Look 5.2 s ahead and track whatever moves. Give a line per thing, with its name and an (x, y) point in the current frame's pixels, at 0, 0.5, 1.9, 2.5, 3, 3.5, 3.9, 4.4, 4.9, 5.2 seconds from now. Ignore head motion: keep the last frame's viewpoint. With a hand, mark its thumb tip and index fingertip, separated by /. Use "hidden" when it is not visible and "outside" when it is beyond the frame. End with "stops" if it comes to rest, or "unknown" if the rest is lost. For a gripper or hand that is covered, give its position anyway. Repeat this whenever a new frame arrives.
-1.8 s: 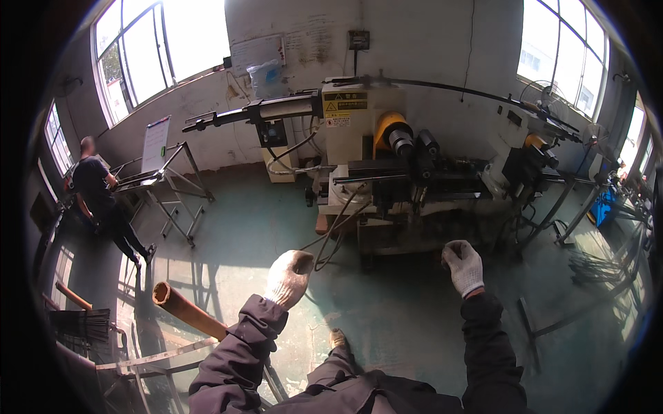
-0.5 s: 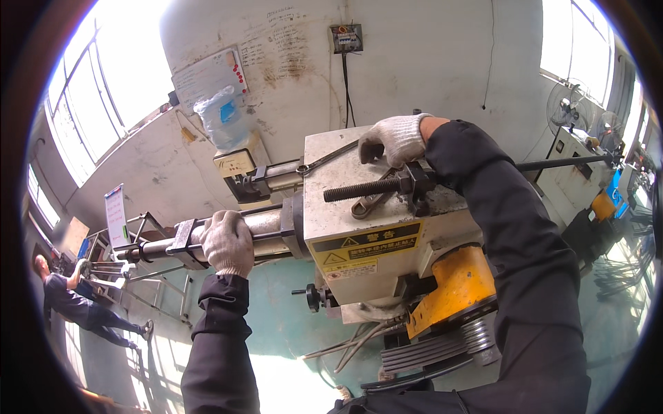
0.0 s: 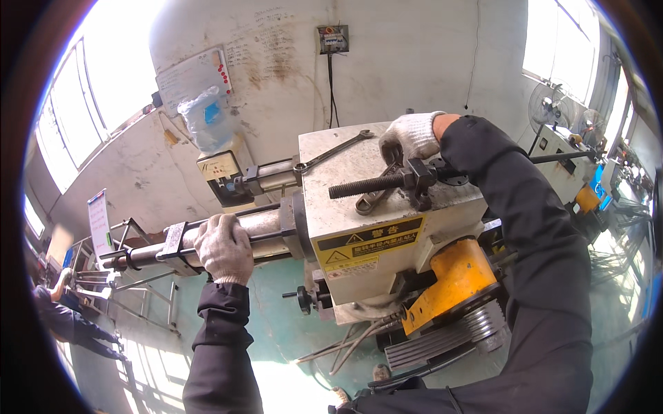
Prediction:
large silver adjustable wrench: (382, 186) hidden (504, 262) (478, 225) (514, 198) (429, 110) (481, 106) (534, 182) (412, 157) (371, 152)
right hand: (411, 170)/(390, 160) (426, 75)/(419, 74) (588, 278)/(565, 289) (558, 228)/(519, 255) (624, 200)/(586, 224) outside/(461, 5) (523, 12)/(527, 48) unknown

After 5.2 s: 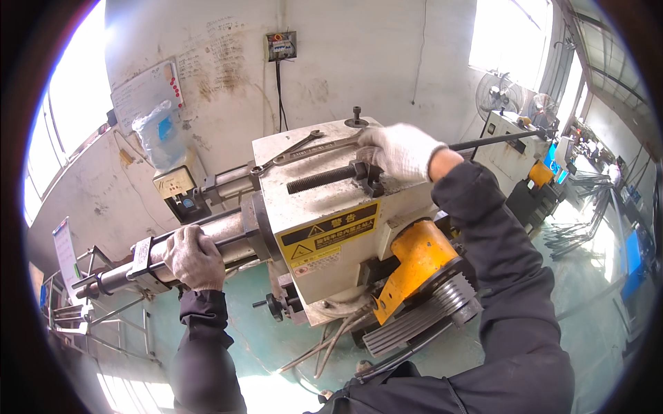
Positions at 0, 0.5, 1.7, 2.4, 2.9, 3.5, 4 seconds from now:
slim combination spanner: (287, 152) (287, 152) (207, 164) (177, 306) (176, 324) (149, 255) (178, 253)
left hand: (200, 236)/(199, 232) (200, 236)/(198, 231) (157, 347)/(160, 347) (134, 290)/(138, 292) (136, 275)/(141, 283) (155, 241)/(155, 245) (179, 235)/(180, 243)
right hand: (363, 151)/(363, 144) (377, 146)/(376, 136) (218, 196)/(214, 171) (128, 365)/(141, 360) (163, 334)/(164, 332) (137, 263)/(141, 262) (173, 256)/(179, 254)

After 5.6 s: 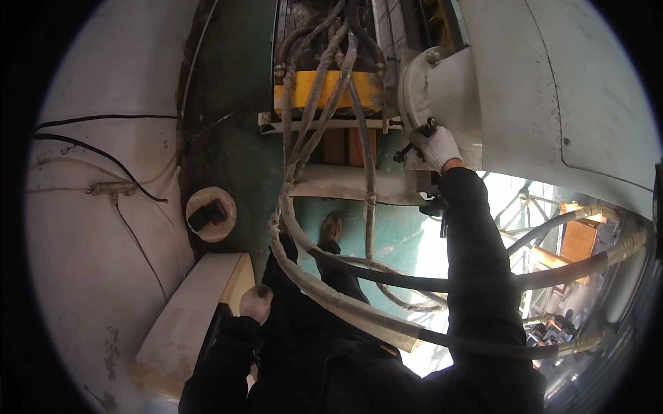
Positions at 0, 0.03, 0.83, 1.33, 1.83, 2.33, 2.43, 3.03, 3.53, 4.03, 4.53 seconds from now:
slim combination spanner: (413, 142) (413, 142) (413, 178) (411, 183) (409, 180) (413, 164) (413, 157) (399, 139) (416, 181) stops
left hand: (269, 290)/(266, 290) (270, 290)/(267, 289) (272, 287)/(270, 287) (278, 289)/(276, 290) (282, 285)/(278, 288) (283, 288)/(280, 287) (283, 288)/(280, 288) (285, 290)/(281, 291) (287, 287)/(287, 285) stops
right hand: (414, 135)/(416, 138) (412, 132)/(415, 134) (415, 185)/(418, 178) (410, 191)/(413, 183) (408, 185)/(410, 180) (413, 162)/(415, 165) (412, 149)/(417, 151) (395, 115)/(405, 122) (420, 187)/(421, 181) (417, 186)/(418, 179) (415, 181)/(417, 177)

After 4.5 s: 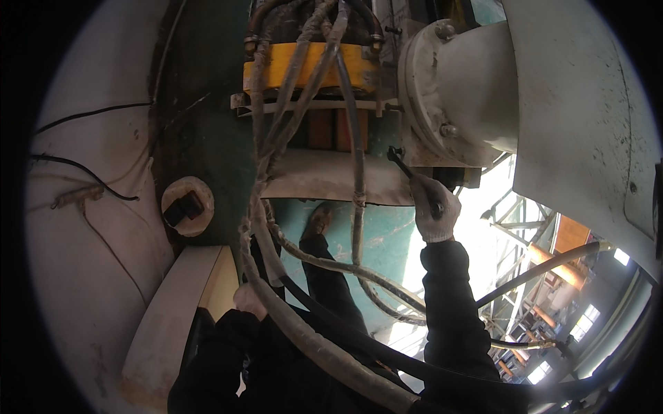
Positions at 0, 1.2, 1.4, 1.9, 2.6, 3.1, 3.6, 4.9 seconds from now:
slim combination spanner: (412, 176) (423, 145) (420, 180) (418, 177) (418, 152) (414, 179) (413, 176) (410, 187)
left hand: (268, 293)/(264, 288) (272, 293)/(265, 289) (254, 282)/(244, 280) (269, 272)/(264, 271) (269, 264)/(261, 262) (269, 272)/(262, 268) (268, 274)/(260, 270) (265, 277)/(254, 273)
right hand: (415, 182)/(418, 177) (431, 131)/(428, 140) (428, 194)/(428, 185) (421, 188)/(422, 178) (430, 150)/(430, 149) (424, 195)/(425, 187) (425, 180)/(424, 175) (417, 203)/(419, 191)

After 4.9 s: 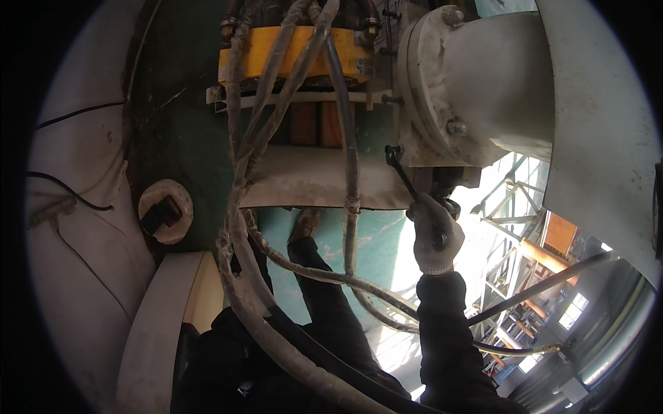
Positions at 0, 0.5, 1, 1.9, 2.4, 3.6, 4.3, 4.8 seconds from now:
slim combination spanner: (411, 190) (395, 198) (391, 197) (416, 188) (410, 190) (409, 191) (404, 194) (392, 115)
left hand: (251, 284)/(239, 280) (254, 291)/(242, 286) (253, 295)/(242, 289) (265, 283)/(254, 277) (263, 280)/(254, 274) (257, 271)/(250, 267) (247, 277)/(242, 275) (253, 270)/(249, 268)
right hand: (420, 209)/(421, 196) (396, 220)/(397, 210) (390, 221)/(390, 210) (429, 203)/(431, 193) (416, 207)/(418, 199) (417, 207)/(420, 200) (409, 212)/(410, 208) (398, 73)/(405, 77)

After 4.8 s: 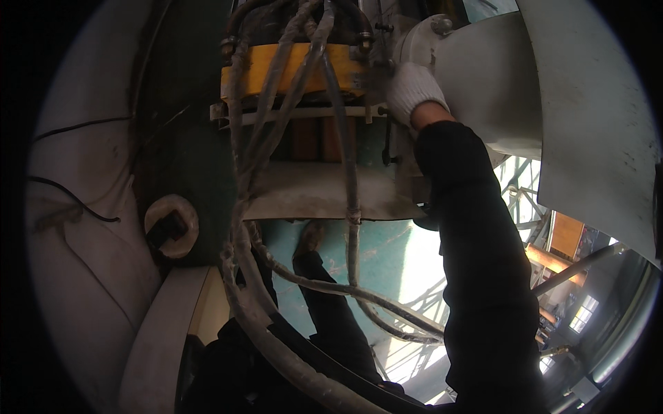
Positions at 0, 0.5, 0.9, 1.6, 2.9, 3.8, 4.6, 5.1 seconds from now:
slim combination spanner: (388, 126) (415, 187) (406, 200) (421, 164) (420, 177) (429, 184) (411, 205) (399, 206)
left hand: (258, 284)/(254, 282) (268, 278)/(266, 275) (265, 278)/(264, 276) (268, 275)/(270, 272) (260, 277)/(266, 275) (246, 283)/(251, 283) (251, 302)/(256, 300) (266, 312)/(269, 306)
right hand: (392, 85)/(399, 89) (430, 198)/(433, 193) (414, 219)/(420, 212) (439, 162)/(440, 162) (438, 178)/(439, 174) (453, 195)/(453, 190) (420, 225)/(425, 219) (403, 229)/(408, 222)

